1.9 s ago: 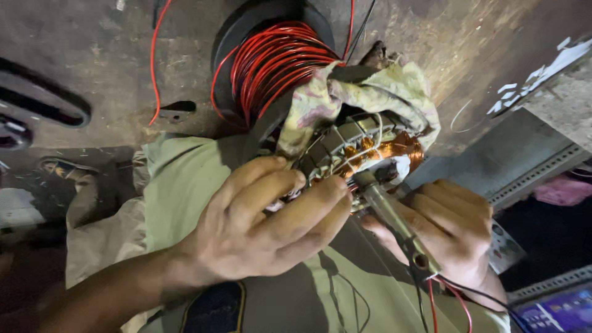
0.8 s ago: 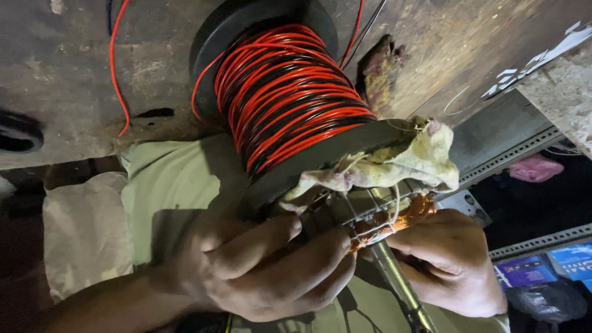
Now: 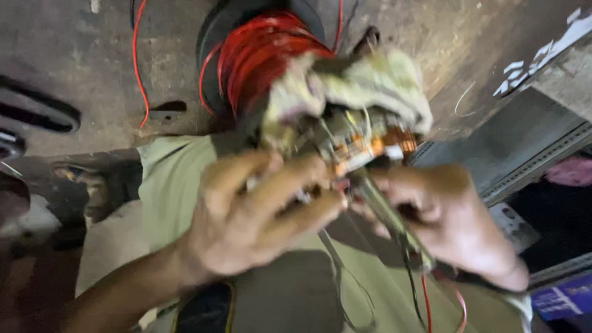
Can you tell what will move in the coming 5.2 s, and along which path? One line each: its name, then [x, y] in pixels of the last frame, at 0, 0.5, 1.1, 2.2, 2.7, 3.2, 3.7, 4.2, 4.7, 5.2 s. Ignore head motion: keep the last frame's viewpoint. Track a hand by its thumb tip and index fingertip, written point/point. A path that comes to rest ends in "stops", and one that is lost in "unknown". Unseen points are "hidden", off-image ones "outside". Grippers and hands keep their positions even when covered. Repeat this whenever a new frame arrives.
copper-wound motor stator with shaft: [353, 153] [376, 194] [374, 176] [385, 204] [390, 197] [382, 176] [376, 154] [356, 144] [350, 151] [340, 146]
white binding string: hidden hidden [337, 186] [359, 232] [346, 199] [347, 166] [371, 162] [418, 174] [413, 173] [406, 197]
left hand: [328, 205]/[336, 192] [342, 231]/[371, 236] [328, 210]/[354, 222] [356, 222]/[363, 223] [357, 218]/[375, 226] [342, 211]/[365, 215] [329, 202]/[372, 200] [327, 197]/[355, 190] [330, 210]/[338, 199] [320, 183]/[341, 161]
right hand: [368, 207]/[361, 189] [345, 211]/[379, 199] [349, 201]/[350, 193] [379, 215]/[389, 220] [358, 187]/[381, 182] [387, 195]/[389, 190] [441, 206]/[444, 206] [495, 214]/[501, 206] [496, 181]/[504, 183] [402, 213]/[418, 198]

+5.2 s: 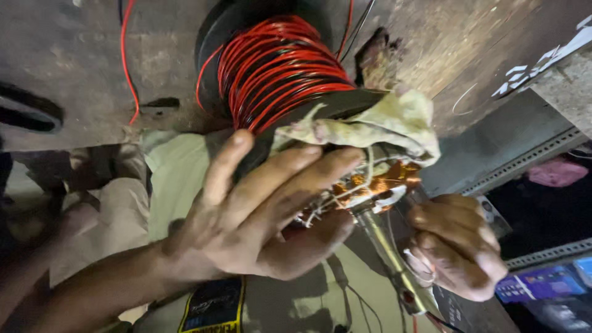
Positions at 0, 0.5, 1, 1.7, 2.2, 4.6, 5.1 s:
copper-wound motor stator with shaft: [356, 185] [361, 171] [362, 155] [360, 152] [377, 162] hidden hidden
white binding string: [404, 206] [393, 233] [382, 260] [403, 228] [403, 209] hidden hidden
left hand: [328, 216]/[359, 212] [314, 234]/[360, 244] [339, 238]/[365, 215] [342, 234]/[374, 217] [352, 200]/[368, 184] unknown
right hand: [406, 244]/[427, 237] [415, 277]/[448, 265] [407, 293]/[434, 291] [412, 249]/[432, 239] [407, 214]/[422, 210] unknown

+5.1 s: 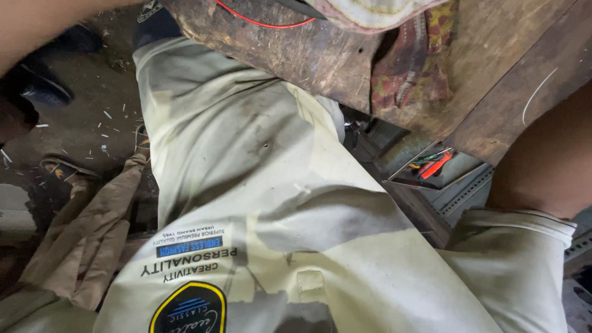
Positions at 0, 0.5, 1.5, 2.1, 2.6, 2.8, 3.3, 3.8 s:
white binding string: hidden [546, 8] hidden hidden hidden hidden [421, 118] [383, 113]

